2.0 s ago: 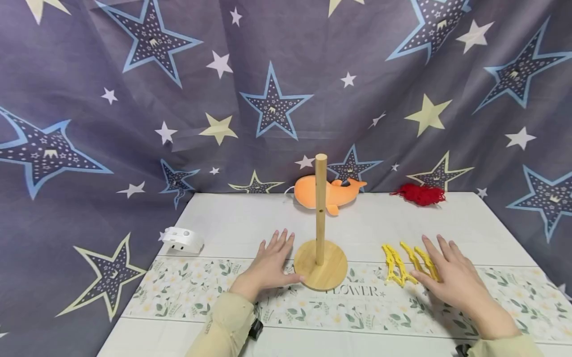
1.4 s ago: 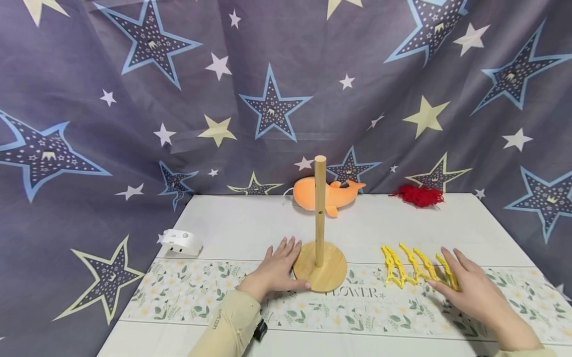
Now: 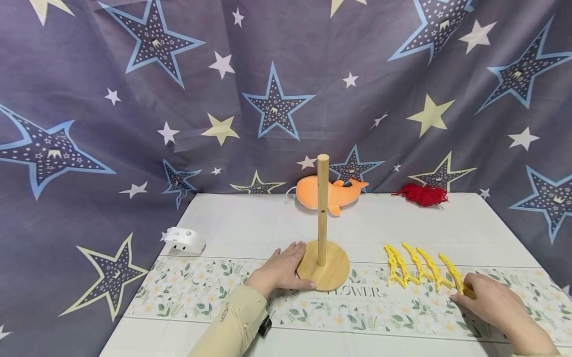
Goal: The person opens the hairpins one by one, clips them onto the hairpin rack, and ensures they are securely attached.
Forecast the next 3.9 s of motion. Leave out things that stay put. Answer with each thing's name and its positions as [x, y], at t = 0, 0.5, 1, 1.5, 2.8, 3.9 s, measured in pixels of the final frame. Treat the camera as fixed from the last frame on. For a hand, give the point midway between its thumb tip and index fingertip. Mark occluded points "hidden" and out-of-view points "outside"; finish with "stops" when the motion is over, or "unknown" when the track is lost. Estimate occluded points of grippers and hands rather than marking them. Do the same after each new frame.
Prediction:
yellow hair clip: [454, 274] [459, 267] [446, 251] [424, 248] [380, 243] [353, 250]
right hand: [449, 295] [458, 285] [448, 265] [427, 261] [382, 249] [359, 251]

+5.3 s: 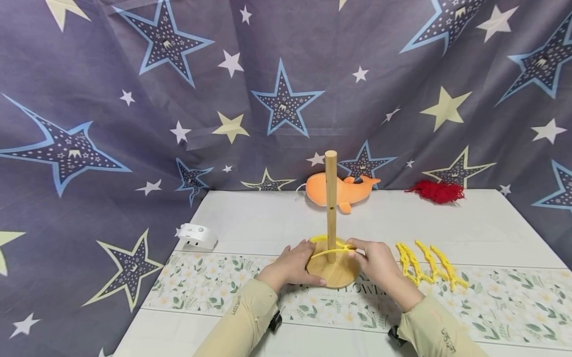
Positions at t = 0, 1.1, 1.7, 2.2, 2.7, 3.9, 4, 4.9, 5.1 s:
yellow hair clip: [447, 265] [447, 265] [447, 265] [447, 265] [447, 265] [448, 264] [448, 264] [451, 253] [448, 248]
right hand: [340, 247] [368, 242] [410, 245] [435, 255] [444, 273] [447, 286] [447, 285] [458, 263] [455, 261]

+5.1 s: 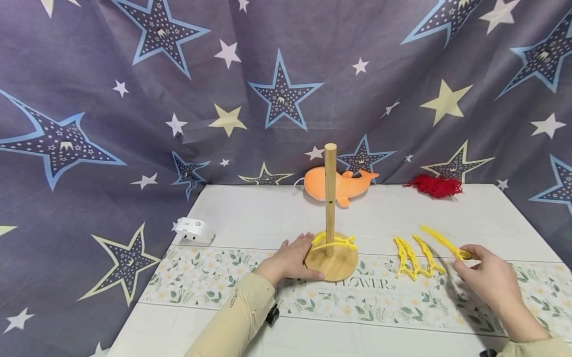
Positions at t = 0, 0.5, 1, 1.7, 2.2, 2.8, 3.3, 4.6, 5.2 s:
yellow hair clip: [446, 243] [435, 238] [417, 233] [396, 231] [378, 236] [361, 235] [350, 234] [336, 236] [337, 237]
right hand: [453, 255] [439, 252] [422, 245] [402, 238] [385, 240] [371, 239] [358, 236] [341, 236] [343, 236]

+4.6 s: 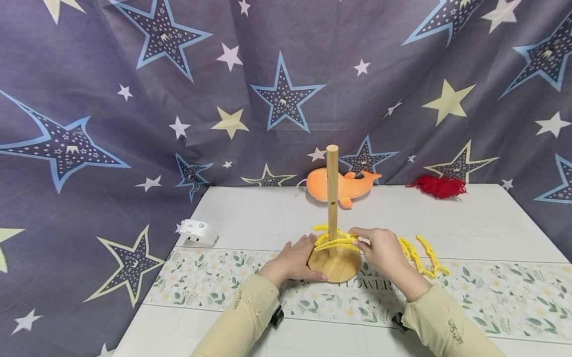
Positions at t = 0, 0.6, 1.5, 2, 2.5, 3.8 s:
right hand: [343, 237] [346, 237] [380, 239] [410, 245] [423, 254] [432, 269]

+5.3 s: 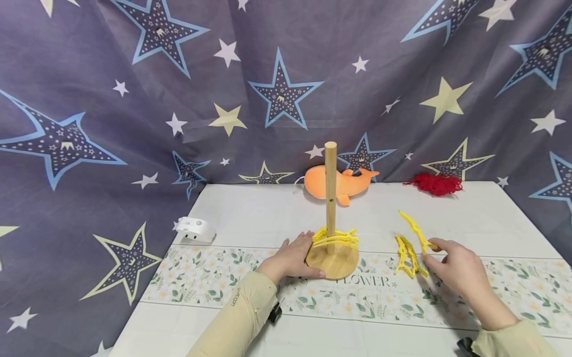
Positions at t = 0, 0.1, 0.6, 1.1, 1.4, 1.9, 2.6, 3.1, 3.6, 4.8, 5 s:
yellow hair clip: [418, 233] [416, 232] [401, 227] [391, 226] [382, 226] [369, 232] [355, 228] [345, 225] [339, 227] stops
right hand: [418, 248] [415, 247] [405, 240] [396, 237] [386, 238] [379, 239] [365, 230] [355, 229] [348, 229] [370, 231] [385, 231]

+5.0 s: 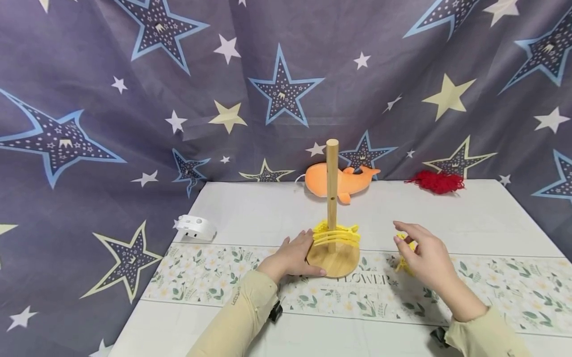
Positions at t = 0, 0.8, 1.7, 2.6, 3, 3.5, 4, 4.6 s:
yellow hair clip: [412, 249] [412, 249] [413, 251] [415, 251] [420, 249] [416, 237] [405, 226] [386, 223]
right hand: [386, 230] [411, 260] [407, 270] [411, 269] [416, 263] [414, 249] [409, 234] [392, 231]

